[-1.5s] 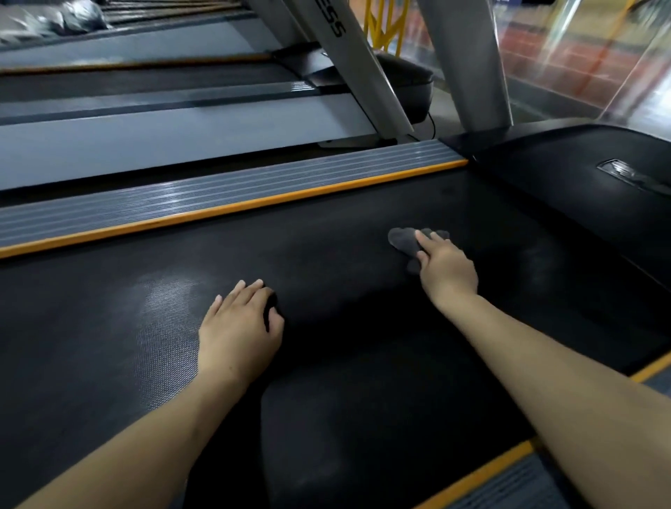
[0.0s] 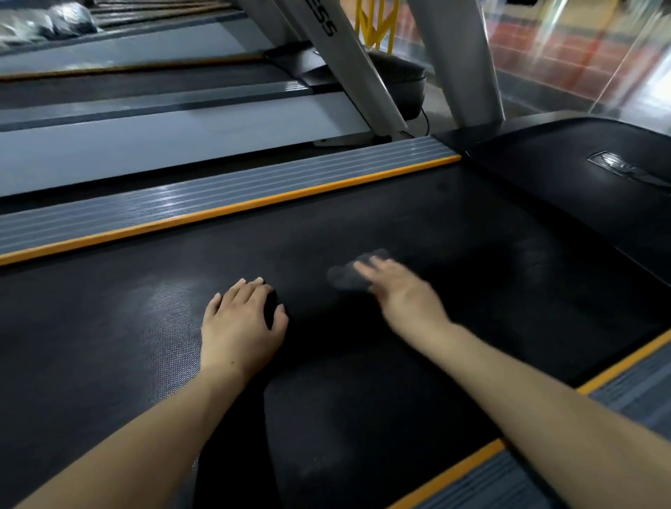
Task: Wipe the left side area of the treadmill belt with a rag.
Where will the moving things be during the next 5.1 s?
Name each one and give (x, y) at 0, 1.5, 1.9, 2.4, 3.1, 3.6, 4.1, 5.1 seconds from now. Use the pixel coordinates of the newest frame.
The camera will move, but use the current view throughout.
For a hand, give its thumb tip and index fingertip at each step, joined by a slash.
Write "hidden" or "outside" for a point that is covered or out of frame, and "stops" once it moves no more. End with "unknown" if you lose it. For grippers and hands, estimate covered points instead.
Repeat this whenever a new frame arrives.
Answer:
dark gray rag: (358, 273) (337, 300) (432, 285) (432, 298) (389, 342) (431, 338) (471, 336) (332, 406)
left hand: (277, 307)/(268, 291) (274, 309)/(269, 295) (277, 358)/(277, 331) (299, 435)/(299, 394) (300, 469)/(296, 425) (295, 469)/(293, 430) (295, 463)/(294, 427) (256, 464)/(256, 429)
right hand: (377, 287)/(363, 264) (347, 326)/(341, 296) (436, 302)/(431, 275) (451, 313)/(446, 285) (396, 364)/(387, 331) (440, 356)/(431, 325) (488, 348)/(478, 317) (344, 416)/(333, 377)

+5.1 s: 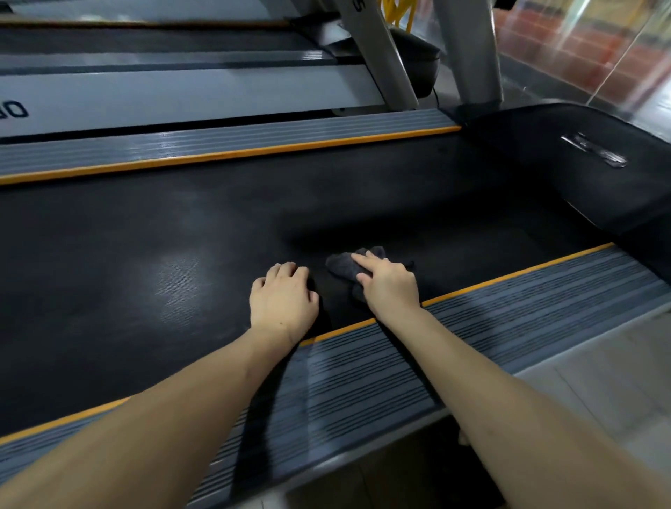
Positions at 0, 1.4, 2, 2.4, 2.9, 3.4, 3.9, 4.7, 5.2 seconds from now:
dark gray rag: (354, 267) (298, 196) (292, 159) (209, 170) (250, 162) (298, 159) (295, 161) (234, 174) (276, 173)
left hand: (308, 288)/(306, 276) (244, 223)/(244, 215) (220, 192)/(220, 191) (169, 203)/(174, 196) stops
right hand: (362, 271)/(356, 251) (307, 200)/(303, 185) (299, 160)/(296, 149) (211, 179)/(209, 173) (248, 171)/(248, 167) (302, 163)/(301, 156) (297, 165)/(295, 153) (232, 184)/(231, 176) (274, 185)/(274, 174)

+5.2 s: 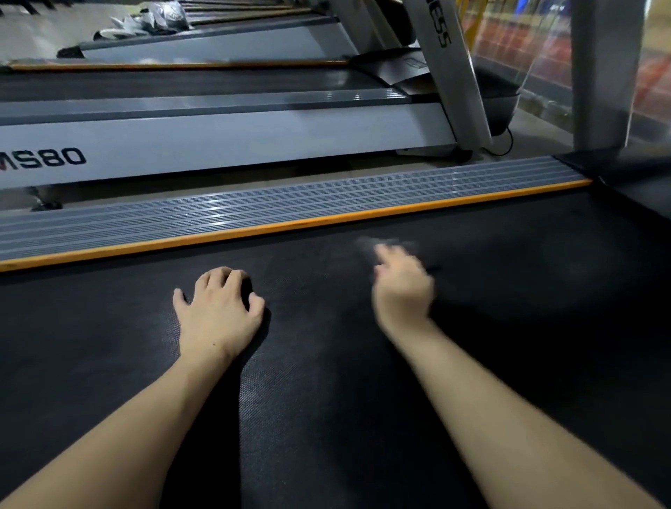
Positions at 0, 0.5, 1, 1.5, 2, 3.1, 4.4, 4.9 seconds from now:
dark gray rag: (385, 253) (414, 257) (421, 263) (419, 283) (383, 299) (436, 299) (436, 320) (312, 316)
left hand: (251, 292)/(247, 286) (252, 294)/(246, 286) (253, 293)/(247, 285) (237, 342)/(240, 320) (246, 405)/(240, 366) (249, 411)/(245, 374) (252, 410)/(248, 378) (247, 409)/(244, 374)
right hand: (382, 270)/(380, 254) (413, 274)/(413, 252) (426, 277)/(427, 254) (422, 298)/(419, 274) (394, 317)/(386, 292) (446, 321)/(436, 290) (441, 344)/(438, 317) (322, 325)/(309, 306)

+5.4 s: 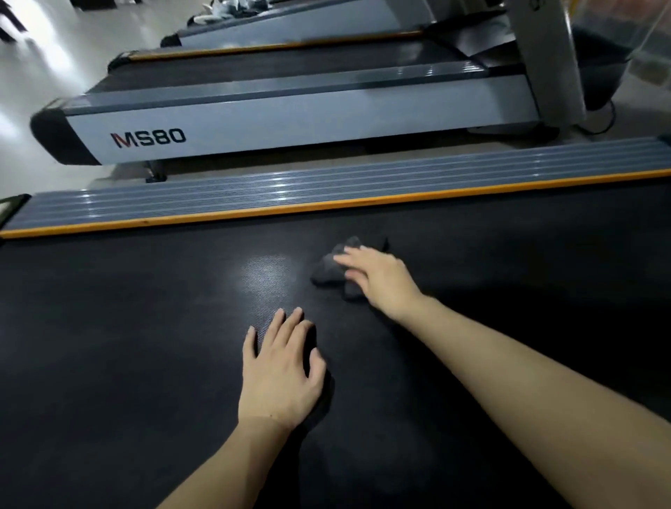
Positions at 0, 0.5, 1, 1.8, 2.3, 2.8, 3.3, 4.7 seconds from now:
dark gray rag: (340, 267) (334, 292) (330, 234) (365, 390) (441, 340) (495, 322) (528, 314) (409, 408)
left hand: (314, 351)/(310, 326) (313, 353)/(307, 328) (312, 351)/(308, 327) (311, 457)/(307, 423) (337, 450)/(331, 420) (334, 463)/(325, 415) (344, 490)/(339, 413) (317, 506)/(316, 449)
right hand: (349, 272)/(339, 258) (350, 305)/(337, 286) (338, 242)/(328, 228) (379, 404)/(367, 374) (444, 368)/(434, 341) (494, 342)/(486, 314) (535, 335)/(532, 306) (417, 440)/(410, 405)

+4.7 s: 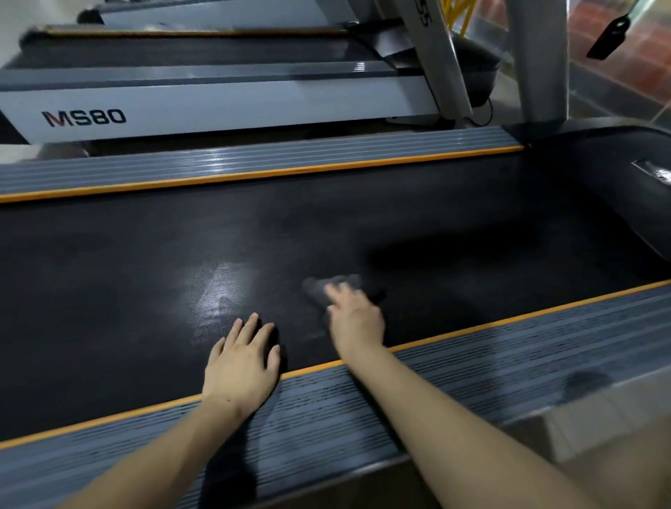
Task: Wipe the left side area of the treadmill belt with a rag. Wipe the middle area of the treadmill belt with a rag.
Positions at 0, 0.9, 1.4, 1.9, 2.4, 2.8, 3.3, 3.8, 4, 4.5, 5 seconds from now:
dark gray rag: (330, 290) (394, 286) (293, 319) (253, 339) (254, 345) (241, 335) (209, 318) (216, 320) (226, 293) (253, 211) (246, 189)
left hand: (274, 342)/(272, 320) (270, 342)/(271, 334) (263, 345)/(265, 336) (226, 371)/(226, 367) (215, 400)/(217, 374) (186, 360)/(190, 340) (163, 350)/(169, 331) (162, 346)/(171, 323) (173, 328)/(179, 305) (179, 239)/(179, 232) (151, 233)/(153, 226)
right hand: (335, 307)/(332, 289) (404, 297)/(397, 277) (303, 325)/(291, 306) (267, 345)/(253, 329) (268, 354)/(254, 335) (252, 340)/(241, 320) (217, 325)/(210, 303) (220, 333)/(216, 307) (232, 302)/(228, 279) (255, 216)/(255, 200) (245, 194)/(248, 183)

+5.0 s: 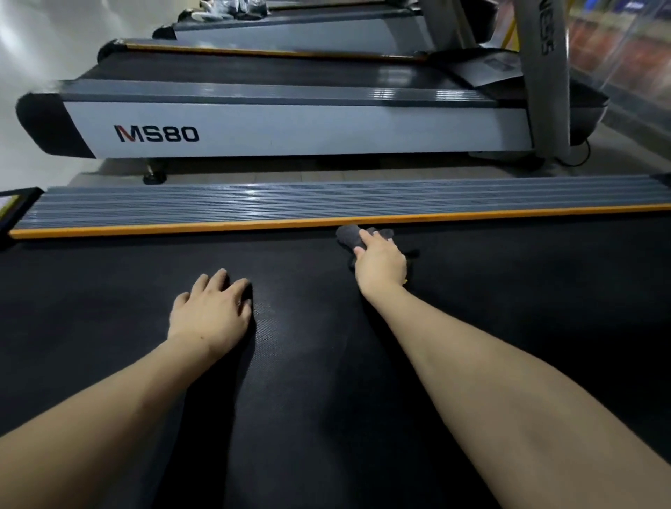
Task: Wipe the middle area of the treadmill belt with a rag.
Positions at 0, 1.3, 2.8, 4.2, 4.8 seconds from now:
dark gray rag: (362, 240) (341, 240) (302, 274) (375, 284) (411, 303)
left hand: (249, 297)/(248, 283) (241, 327)/(227, 289) (241, 356)/(214, 301) (234, 389)/(201, 322) (232, 387)/(201, 326)
right hand: (362, 247)/(363, 232) (335, 248)/(336, 237) (313, 285)/(307, 263) (379, 301)/(382, 279) (413, 322)/(415, 297)

